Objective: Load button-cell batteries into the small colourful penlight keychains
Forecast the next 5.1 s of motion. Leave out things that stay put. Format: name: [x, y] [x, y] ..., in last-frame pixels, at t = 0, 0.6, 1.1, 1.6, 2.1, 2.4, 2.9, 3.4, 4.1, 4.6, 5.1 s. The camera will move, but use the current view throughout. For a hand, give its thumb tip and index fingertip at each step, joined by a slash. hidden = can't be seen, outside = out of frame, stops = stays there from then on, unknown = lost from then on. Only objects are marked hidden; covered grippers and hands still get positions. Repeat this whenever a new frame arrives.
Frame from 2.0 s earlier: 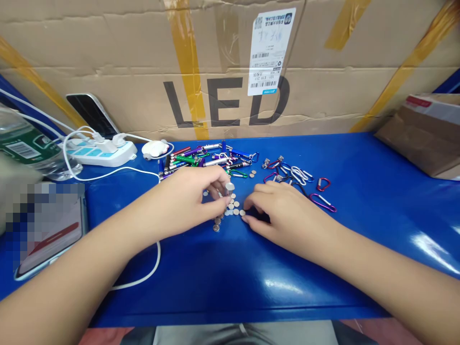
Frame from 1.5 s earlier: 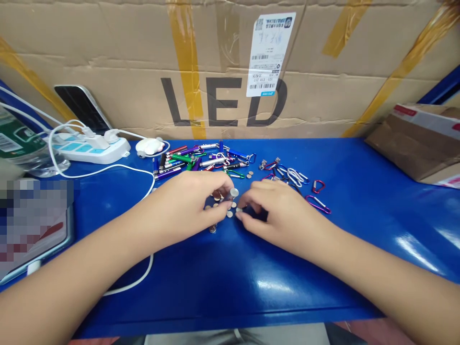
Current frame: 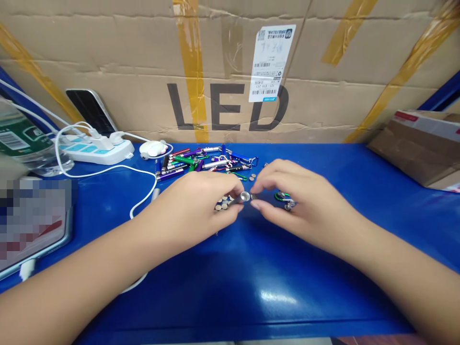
silver penlight: [239, 198] [234, 198] [240, 198] [238, 193] [238, 191] [237, 192] [242, 195] [238, 195] [248, 196] [242, 196] [242, 195]
metal penlight end cap with ring: hidden hidden hidden hidden hidden hidden hidden [298, 227] [267, 188] [263, 187] [262, 193]
button-cell battery: [246, 196] [247, 213] [250, 197] hidden hidden hidden hidden hidden hidden hidden hidden
button-cell battery: hidden hidden hidden hidden [235, 211] [248, 198] [252, 190] hidden hidden hidden hidden
left hand: [238, 203]/[241, 203] [233, 200]/[230, 201] [239, 201]/[239, 199] [239, 195]/[237, 194] [238, 195]/[234, 194] [236, 195]/[232, 195] [246, 199]/[246, 202] [242, 200]/[241, 199] [253, 203]/[255, 205] [252, 197]/[252, 198] [248, 198]/[254, 196]
right hand: [256, 201]/[253, 201] [252, 215]/[245, 215] [254, 199]/[247, 195] [245, 208]/[245, 204] [238, 207]/[240, 207] [250, 200]/[250, 200] [258, 198]/[251, 192] [297, 218]/[305, 219] [271, 185]/[271, 189] [268, 186]/[265, 189] [266, 193]/[270, 201]

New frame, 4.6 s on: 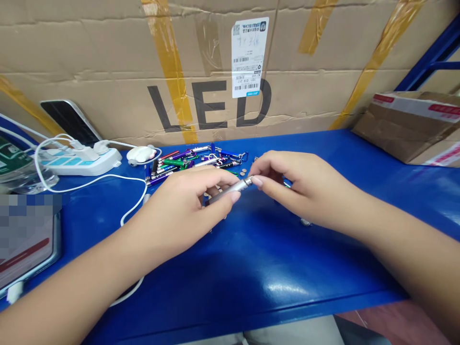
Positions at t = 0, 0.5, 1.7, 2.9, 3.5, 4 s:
metal penlight end cap with ring: [249, 181] [249, 187] [256, 194] hidden [249, 183] [248, 184]
left hand: [238, 192]/[239, 193] [234, 193]/[242, 191] [237, 195]/[246, 192] [237, 191]/[249, 188] [240, 186]/[245, 177] [235, 186]/[244, 179]
right hand: [253, 180]/[251, 183] [251, 186]/[257, 194] [240, 172]/[263, 208] [247, 184]/[268, 217] [245, 188]/[263, 201] [245, 176]/[257, 205]

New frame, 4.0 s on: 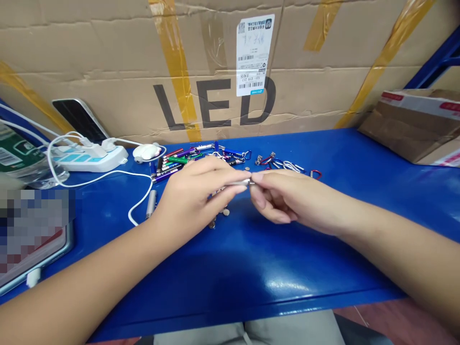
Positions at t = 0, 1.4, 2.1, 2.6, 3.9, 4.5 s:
silver penlight: [234, 183] [220, 180] [227, 190] [225, 187] [221, 183] [222, 183]
silver carabiner clip: hidden [253, 171] [262, 170] [271, 169] [268, 172] [248, 185]
metal penlight end cap with ring: [252, 181] [238, 175] [242, 182] [247, 182] [239, 175] [234, 177]
left hand: [239, 183]/[247, 177] [242, 178]/[238, 176] [254, 196]/[246, 181] [251, 189]/[248, 189] [244, 178]/[240, 176] [249, 191]/[238, 196]
right hand: [248, 173]/[260, 201] [262, 177]/[263, 179] [251, 197]/[256, 203] [258, 179]/[252, 167] [261, 164]/[256, 172] [245, 194]/[247, 186]

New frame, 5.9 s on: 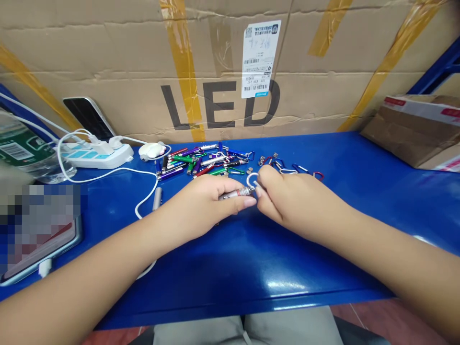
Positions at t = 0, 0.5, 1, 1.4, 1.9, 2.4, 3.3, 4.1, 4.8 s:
silver penlight: [234, 194] [233, 182] [184, 152] hidden hidden hidden hidden hidden hidden
purple penlight: hidden hidden hidden [173, 171] [213, 164] [226, 181] [230, 181] [225, 175] [228, 179]
silver carabiner clip: [252, 181] [249, 179] [187, 144] stops
metal penlight end cap with ring: [248, 191] [244, 179] hidden hidden hidden hidden hidden hidden hidden
button-cell battery: hidden hidden hidden hidden hidden hidden hidden [231, 212] [236, 198]
left hand: [255, 200]/[243, 213] [252, 184]/[242, 196] [191, 154]/[191, 141] [177, 175]/[174, 173] [218, 171]/[216, 158] [230, 190]/[229, 185] [232, 188]/[231, 187] [227, 181]/[222, 185] [231, 186]/[226, 187]
right hand: [258, 186]/[263, 185] [253, 190]/[257, 190] [253, 187]/[246, 174] [259, 188]/[253, 185] [246, 211]/[229, 206] [244, 217]/[239, 219] [247, 195]/[244, 187] [237, 215]/[232, 215] [243, 212]/[243, 215]

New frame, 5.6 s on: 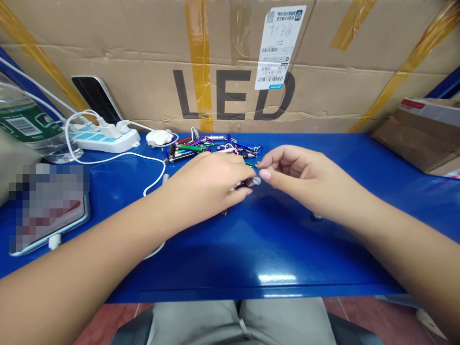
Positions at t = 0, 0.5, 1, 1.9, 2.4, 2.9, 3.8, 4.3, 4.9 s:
purple penlight: [249, 182] [243, 167] [243, 166] [245, 173] [240, 164] [240, 165] [242, 171] [236, 166] [235, 156]
left hand: [248, 187]/[247, 185] [244, 173]/[239, 175] [245, 173]/[239, 174] [245, 179]/[243, 177] [241, 169]/[236, 170] [241, 171]/[236, 173] [247, 178]/[240, 180] [244, 174]/[243, 167] [241, 169]/[246, 153]
right hand: [258, 171]/[258, 172] [253, 181]/[239, 176] [256, 182]/[244, 179] [257, 174]/[248, 165] [250, 187]/[234, 180] [251, 185]/[236, 185] [259, 167]/[254, 162] [282, 151]/[276, 149] [291, 179]/[285, 179]

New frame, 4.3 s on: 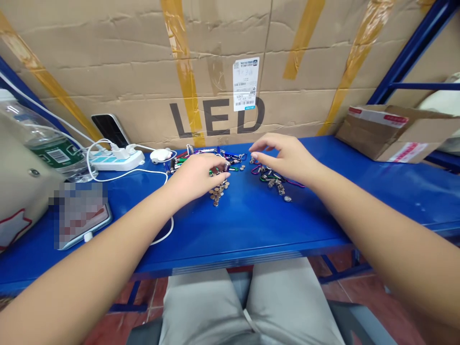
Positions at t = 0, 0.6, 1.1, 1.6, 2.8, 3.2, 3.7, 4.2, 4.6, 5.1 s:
purple penlight: [222, 169] [220, 161] [227, 169] [233, 170] [236, 171] [234, 168] [238, 172] [237, 172] [236, 165] [234, 175]
metal penlight end cap with ring: hidden hidden [262, 175] [243, 166] [243, 172] [240, 166] [245, 171] [244, 172] [242, 166] hidden
left hand: [228, 173]/[228, 169] [226, 170]/[228, 158] [232, 173]/[234, 170] [233, 177]/[241, 172] [235, 177]/[238, 174] [232, 170]/[240, 166] [237, 175]/[243, 174] [237, 176]/[245, 173] [235, 170]/[243, 165] [241, 178]/[240, 182]
right hand: [252, 154]/[250, 153] [266, 175]/[263, 176] [264, 178]/[262, 177] [246, 170]/[239, 168] [246, 172]/[234, 160] [243, 169]/[236, 158] [248, 172]/[247, 177] [244, 174]/[252, 186] [243, 165]/[247, 180] [241, 170]/[254, 185]

